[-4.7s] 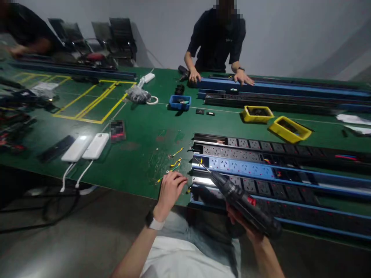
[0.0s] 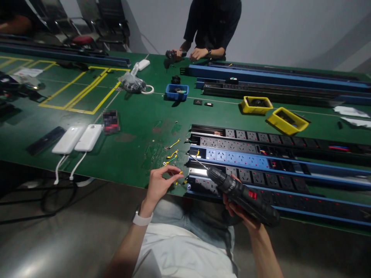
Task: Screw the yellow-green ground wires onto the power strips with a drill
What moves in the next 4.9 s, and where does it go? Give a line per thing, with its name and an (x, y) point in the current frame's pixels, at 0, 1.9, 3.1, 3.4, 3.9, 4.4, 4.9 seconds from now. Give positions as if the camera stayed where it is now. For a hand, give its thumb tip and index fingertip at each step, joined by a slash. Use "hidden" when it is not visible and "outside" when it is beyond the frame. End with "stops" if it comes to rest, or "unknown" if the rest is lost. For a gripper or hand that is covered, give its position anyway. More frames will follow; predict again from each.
black cordless drill: (243, 196) (251, 215) (231, 193) (226, 188) (224, 192) (222, 186) (221, 185)
left hand: (183, 175)/(180, 172) (186, 188)/(187, 186) stops
right hand: (229, 203)/(232, 174) (250, 225)/(231, 185) unknown

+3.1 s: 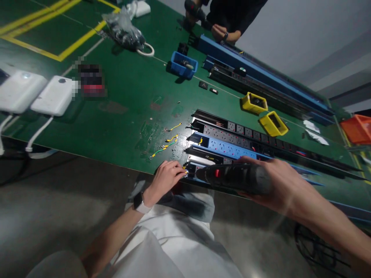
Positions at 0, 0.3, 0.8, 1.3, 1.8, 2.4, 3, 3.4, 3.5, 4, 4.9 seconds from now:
black cordless drill: (245, 187) (243, 182) (245, 187) (242, 180) (242, 180) (241, 182) (239, 178) (237, 181) (237, 181) (236, 177) (237, 172)

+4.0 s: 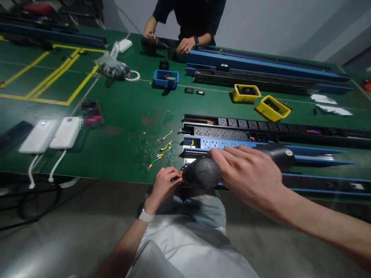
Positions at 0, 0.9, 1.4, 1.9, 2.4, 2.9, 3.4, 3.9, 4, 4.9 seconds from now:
black cordless drill: (213, 171) (214, 165) (214, 161) (213, 162) (212, 162) (213, 161) (214, 160) (214, 161) (214, 163) (211, 171)
right hand: (220, 160)/(218, 163) (220, 158)/(219, 158) (220, 157)/(219, 156) (219, 158)/(219, 157) (218, 157)/(218, 157) (219, 157)/(218, 157) (220, 157)/(219, 156) (221, 168)/(215, 159) (221, 171)/(214, 161) (221, 163)/(218, 167)

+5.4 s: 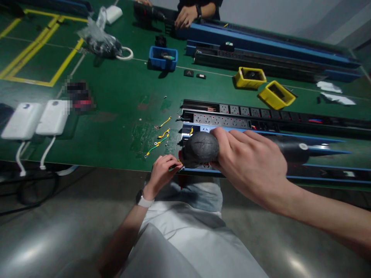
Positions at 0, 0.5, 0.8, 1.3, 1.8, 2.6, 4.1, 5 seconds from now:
black cordless drill: (211, 148) (218, 146) (211, 155) (211, 158) (210, 160) (209, 158) stops
right hand: (222, 145)/(221, 144) (224, 146)/(223, 143) (222, 147)/(221, 151) (221, 147)/(218, 148) (220, 149)/(217, 149) (219, 147)/(215, 146) (218, 145)/(215, 149) (217, 145)/(215, 150)

